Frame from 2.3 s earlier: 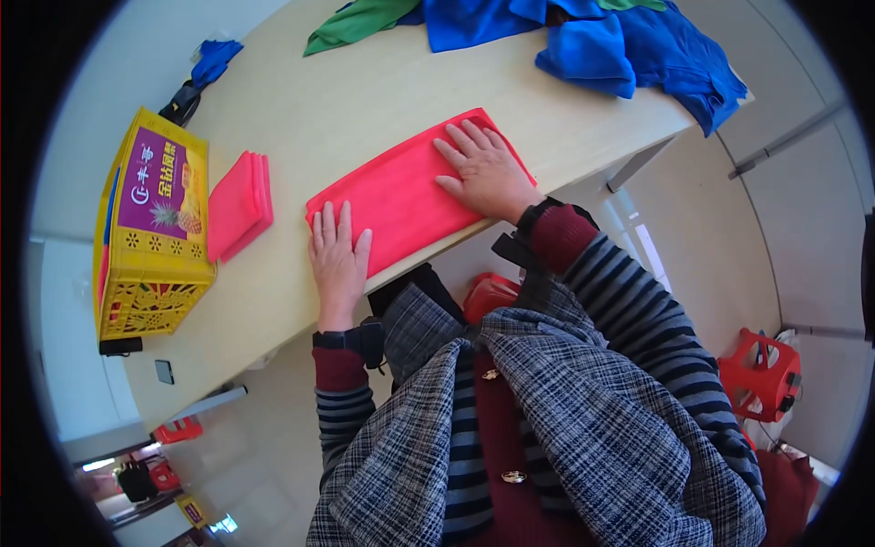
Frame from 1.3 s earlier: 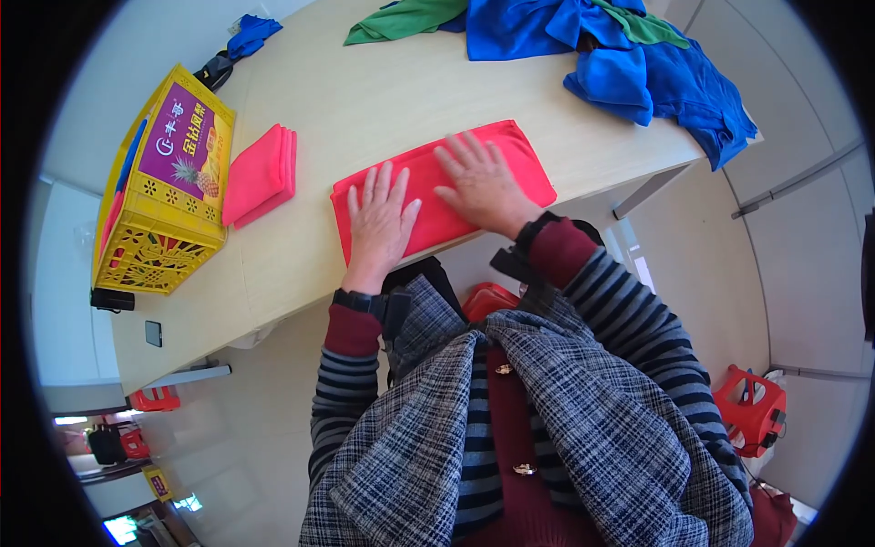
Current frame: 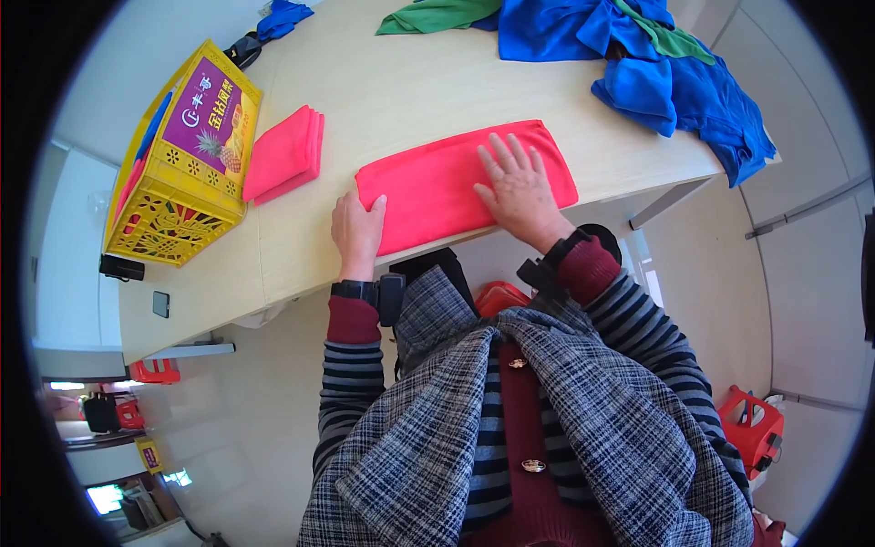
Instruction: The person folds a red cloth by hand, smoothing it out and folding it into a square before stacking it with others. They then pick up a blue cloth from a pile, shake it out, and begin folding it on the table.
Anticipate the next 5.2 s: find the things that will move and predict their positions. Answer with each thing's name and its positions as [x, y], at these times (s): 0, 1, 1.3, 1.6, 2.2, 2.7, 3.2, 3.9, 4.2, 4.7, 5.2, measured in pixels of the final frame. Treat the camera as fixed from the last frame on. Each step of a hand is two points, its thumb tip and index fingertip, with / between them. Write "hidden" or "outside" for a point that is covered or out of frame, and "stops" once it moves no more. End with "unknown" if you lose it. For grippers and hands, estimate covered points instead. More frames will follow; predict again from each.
red cloth: [463, 185] [466, 163] [487, 161] [484, 163] [492, 166] [492, 158] [479, 168] [479, 170] [475, 168] stops
left hand: [380, 198]/[361, 199] [425, 122]/[398, 86] [500, 135]/[476, 88] [509, 140]/[488, 101] [455, 176]/[452, 152] [470, 197]/[459, 157] [470, 205]/[447, 165] [464, 177]/[444, 147] [482, 203]/[460, 162] [472, 229]/[453, 182] [470, 246]/[466, 201]
right hand: [482, 183]/[491, 144] [442, 224]/[437, 195] [460, 255]/[449, 230] [464, 256]/[457, 238] [469, 256]/[456, 226] [450, 180]/[452, 156] [462, 171]/[467, 140] [468, 170]/[472, 136] [467, 170]/[471, 135] [468, 169]/[473, 135] [502, 190]/[507, 160]

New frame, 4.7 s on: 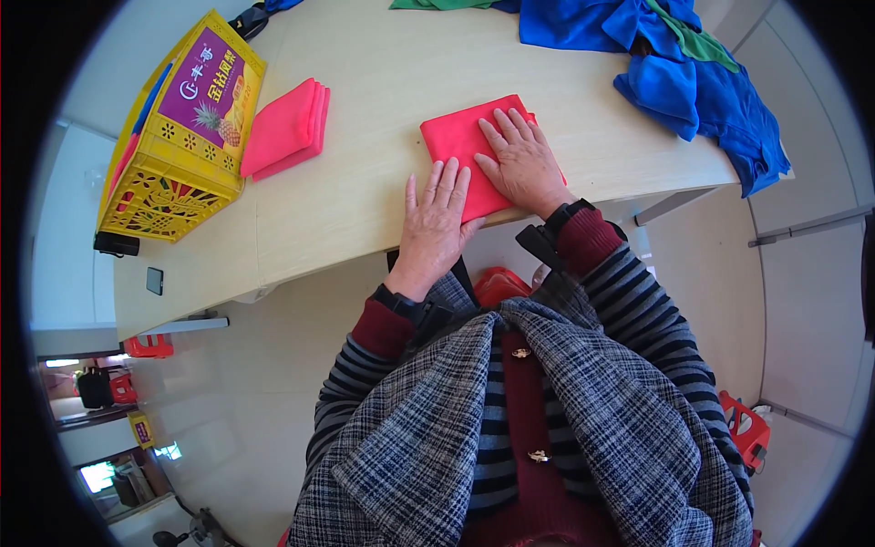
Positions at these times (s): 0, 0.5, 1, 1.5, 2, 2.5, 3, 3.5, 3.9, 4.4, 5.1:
red cloth: [488, 156] [483, 159] [488, 165] [491, 168] [487, 168] [461, 175] [458, 175] [456, 175] [458, 175] [456, 175] [446, 169]
left hand: [479, 218]/[463, 168] [477, 236]/[476, 189] [492, 187]/[484, 151] [502, 158]/[484, 122] [495, 163]/[473, 123] [461, 170]/[429, 135] unknown
right hand: [479, 155]/[486, 119] [514, 180]/[521, 148] [494, 163]/[499, 126] [491, 167]/[510, 126] [495, 161]/[517, 120] [461, 167]/[477, 122] [460, 174]/[461, 134] [462, 173]/[467, 132] [475, 170]/[491, 129] [494, 168]/[507, 125] [505, 198]/[508, 161]

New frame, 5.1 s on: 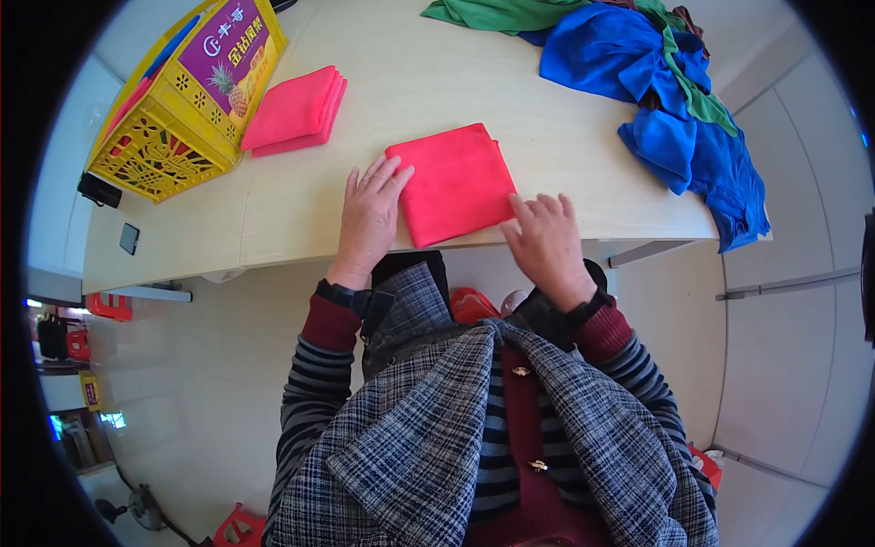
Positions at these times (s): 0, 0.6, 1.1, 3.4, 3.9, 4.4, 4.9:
left hand: [399, 197]/[410, 170] [433, 202]/[419, 164] [437, 184]/[414, 148] [452, 198]/[425, 157] unknown
right hand: [504, 221]/[514, 187] [433, 186]/[442, 147] [457, 172]/[469, 137] [453, 165]/[471, 131] [458, 184]/[465, 144] [443, 198]/[448, 159] [462, 197]/[458, 162]

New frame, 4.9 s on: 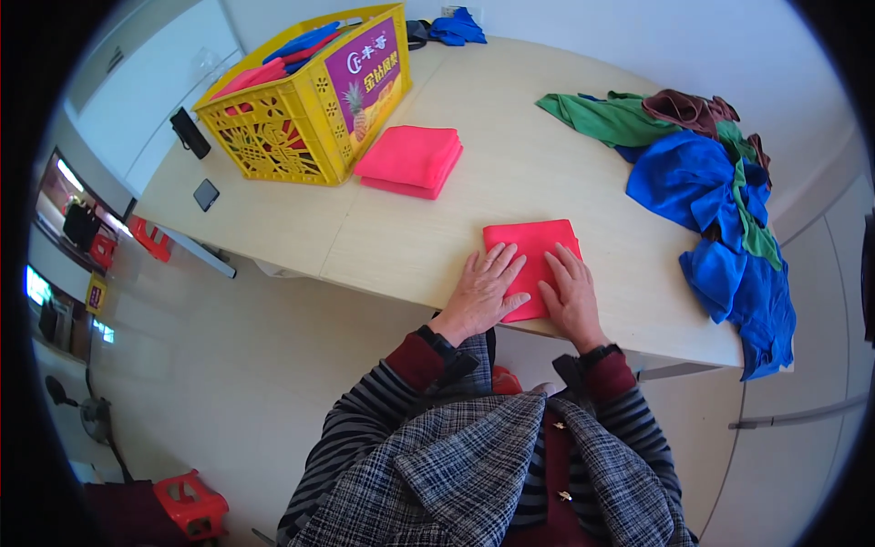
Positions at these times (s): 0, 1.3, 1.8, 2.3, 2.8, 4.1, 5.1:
red cloth: [533, 268] [550, 279] [549, 275] [547, 275] [541, 273] [559, 283] [549, 274]
left hand: [527, 298]/[517, 255] [563, 280]/[556, 242] [562, 275]/[554, 237] [576, 280]/[571, 246] [574, 273]/[560, 238] [581, 292]/[566, 248] [560, 279]/[547, 239]
right hand: [539, 285]/[544, 254] [546, 282]/[571, 253] stops

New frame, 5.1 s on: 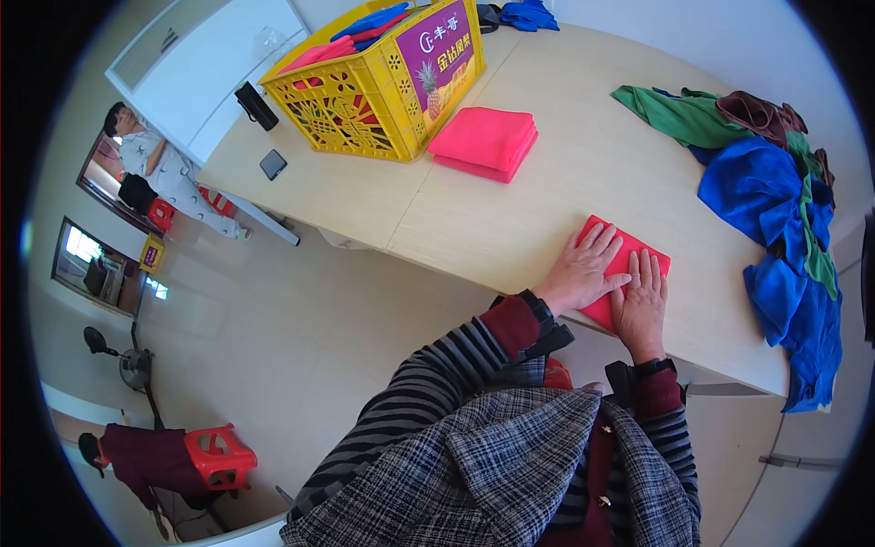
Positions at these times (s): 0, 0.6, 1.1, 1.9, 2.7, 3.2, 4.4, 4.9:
red cloth: [617, 273] [617, 276] [612, 274] [602, 263] [602, 263] [594, 257] [602, 258] [601, 262]
left hand: [626, 279]/[617, 237] [619, 279]/[609, 236] [601, 271]/[593, 229] [556, 256]/[574, 242] [580, 265]/[580, 228] [599, 267]/[590, 228] [611, 278]/[602, 237] [609, 274]/[600, 235]
right hand: [615, 283]/[636, 253] [616, 287]/[639, 259] [616, 298]/[645, 271] [630, 309]/[649, 286] [593, 259]/[618, 231] [609, 264]/[626, 234] stops

